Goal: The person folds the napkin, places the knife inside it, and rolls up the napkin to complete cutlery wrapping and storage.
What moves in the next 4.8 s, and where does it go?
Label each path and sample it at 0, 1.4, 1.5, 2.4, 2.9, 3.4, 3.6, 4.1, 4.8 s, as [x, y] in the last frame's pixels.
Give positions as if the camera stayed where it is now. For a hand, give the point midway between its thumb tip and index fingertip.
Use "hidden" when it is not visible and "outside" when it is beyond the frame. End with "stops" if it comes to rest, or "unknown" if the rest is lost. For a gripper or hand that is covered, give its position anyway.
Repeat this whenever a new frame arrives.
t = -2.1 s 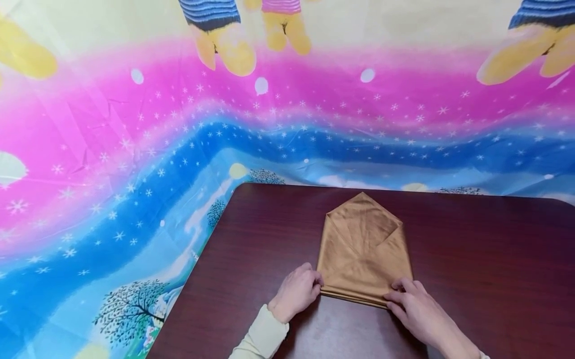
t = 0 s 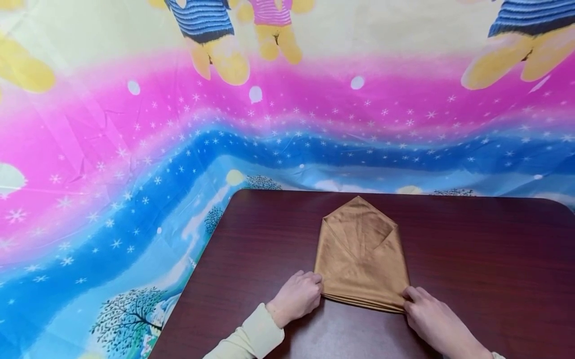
left hand: [319, 297] [323, 279] [322, 279] [322, 277] [326, 279] [327, 291] [332, 292] [336, 283] [336, 292]
right hand: [411, 311] [413, 295] [413, 294] [415, 294] [409, 294] [404, 304] [398, 305] stops

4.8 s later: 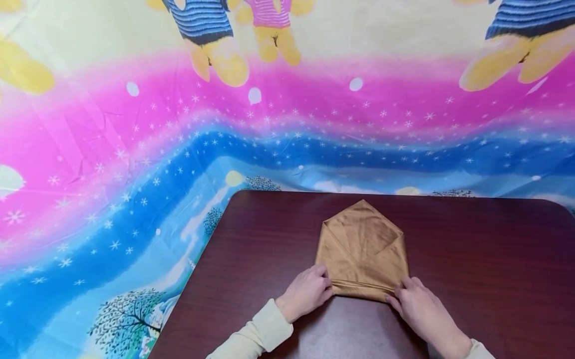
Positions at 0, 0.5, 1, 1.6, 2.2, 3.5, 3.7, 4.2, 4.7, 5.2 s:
left hand: [335, 293] [327, 291] [317, 286] [318, 281] [317, 273] [316, 269] [316, 270] [318, 275] [320, 282] [320, 285]
right hand: [397, 304] [405, 305] [409, 303] [411, 300] [406, 291] [404, 289] [405, 290] [405, 292] [403, 299] [402, 297]

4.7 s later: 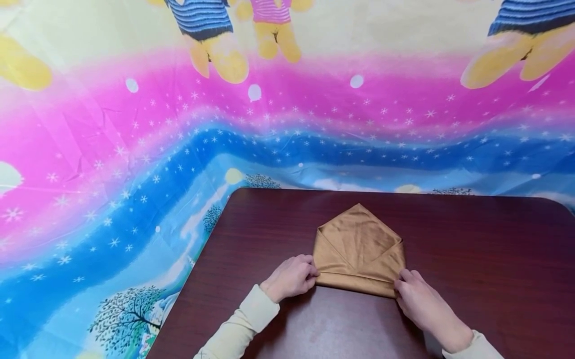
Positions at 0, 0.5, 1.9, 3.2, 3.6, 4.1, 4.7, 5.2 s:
right hand: [402, 297] [402, 295] [405, 296] [412, 291] [409, 286] stops

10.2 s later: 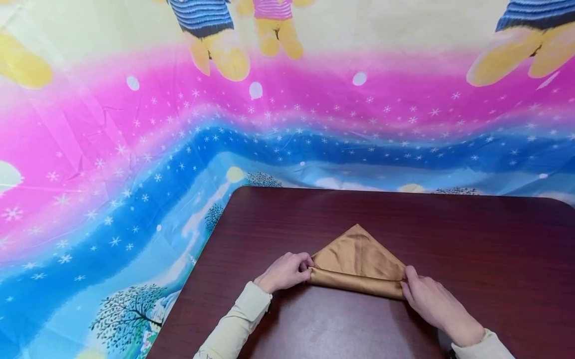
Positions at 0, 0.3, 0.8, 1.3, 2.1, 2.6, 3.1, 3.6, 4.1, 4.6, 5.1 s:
left hand: [314, 272] [313, 271] [313, 274] [316, 276] [318, 283] [317, 278] [315, 276] [315, 270] stops
right hand: [409, 284] [409, 285] [408, 289] [406, 290] [406, 294] [407, 294] [409, 296] [406, 294] [404, 289] stops

